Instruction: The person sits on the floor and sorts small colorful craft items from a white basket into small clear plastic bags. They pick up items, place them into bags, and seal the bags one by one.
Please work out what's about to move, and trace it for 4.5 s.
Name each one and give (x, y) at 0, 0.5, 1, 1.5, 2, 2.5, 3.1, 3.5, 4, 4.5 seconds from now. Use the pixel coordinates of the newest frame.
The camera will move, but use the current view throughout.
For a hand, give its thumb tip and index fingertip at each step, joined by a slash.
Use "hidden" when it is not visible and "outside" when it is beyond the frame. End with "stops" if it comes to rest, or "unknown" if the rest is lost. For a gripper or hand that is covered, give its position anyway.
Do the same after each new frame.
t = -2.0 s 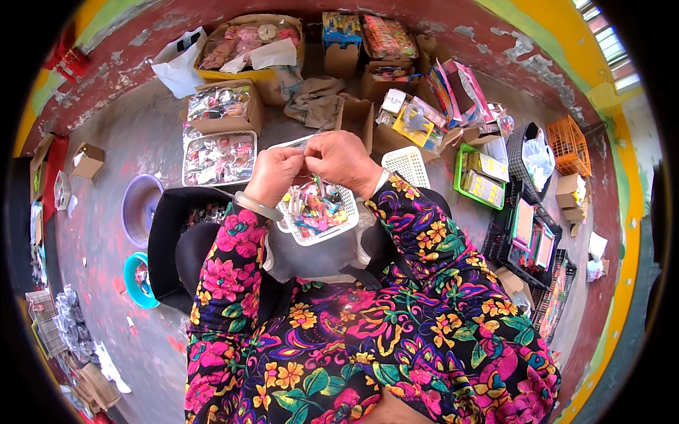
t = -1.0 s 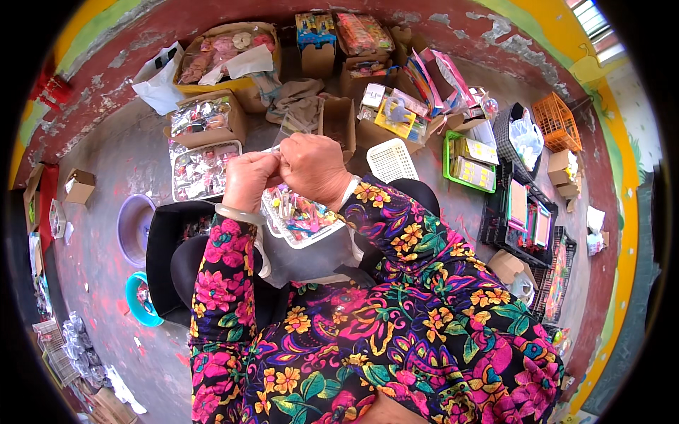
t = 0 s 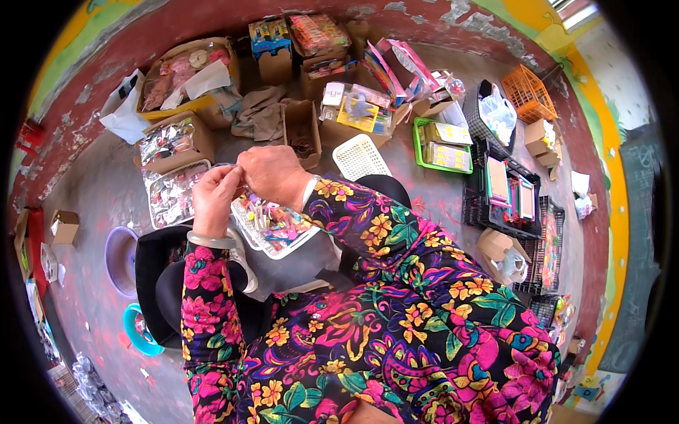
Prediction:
small clear plastic bag: (233, 174) (238, 172) (239, 173) (244, 173) (240, 177) (219, 158) (170, 163) (186, 159) (189, 157) (192, 158)
left hand: (235, 169)/(241, 171) (235, 173)/(231, 180) (236, 180)/(230, 188) (240, 178)/(237, 186) (232, 171)/(231, 172) (203, 163)/(204, 163) (160, 161)/(159, 157) (168, 161)/(168, 155) (176, 163)/(174, 157) (178, 162)/(178, 156)
right hand: (244, 171)/(249, 169) (247, 179)/(249, 177) (248, 172)/(252, 171) (246, 160)/(256, 164) (244, 166)/(248, 166) (242, 149)/(245, 146) (284, 210)/(285, 207) (290, 237)/(297, 228) (279, 213)/(281, 212) (280, 187)/(282, 190)

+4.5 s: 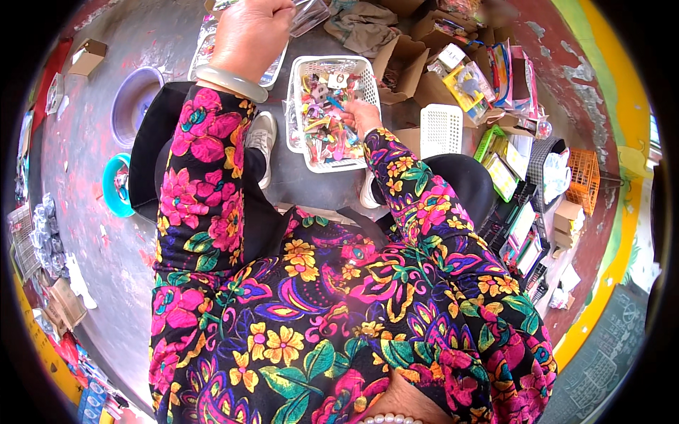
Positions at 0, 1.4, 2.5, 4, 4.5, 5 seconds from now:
small clear plastic bag: (309, 15) (318, 18) (321, 29) (340, 34) stops
left hand: (291, 9)/(291, 5) (301, 14)/(296, 7) (302, 29)/(300, 24) (322, 31)/(321, 31) stops
right hand: (344, 104)/(343, 107) (346, 114)/(343, 113) (337, 91)/(344, 73) (319, 130)/(321, 115) (325, 140)/(325, 141) (348, 131)/(348, 123)

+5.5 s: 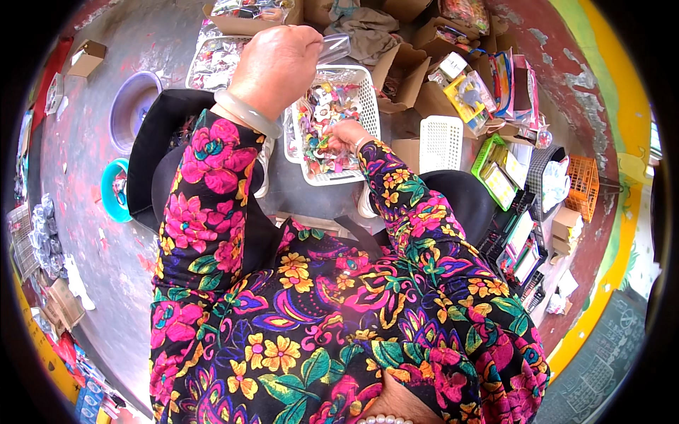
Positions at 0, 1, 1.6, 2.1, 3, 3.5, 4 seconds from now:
small clear plastic bag: (321, 49) (319, 51) (329, 48) (341, 48) (317, 43) (320, 70) (327, 75)
coral pink hair clip: hidden hidden hidden hidden (322, 100) (353, 33) (324, 61)
right hand: (326, 134)/(320, 132) (338, 131)/(341, 131) (319, 126)/(313, 115) (341, 123)/(340, 125) (330, 100)/(325, 106) (376, 38)/(375, 37) (359, 57)/(355, 54)

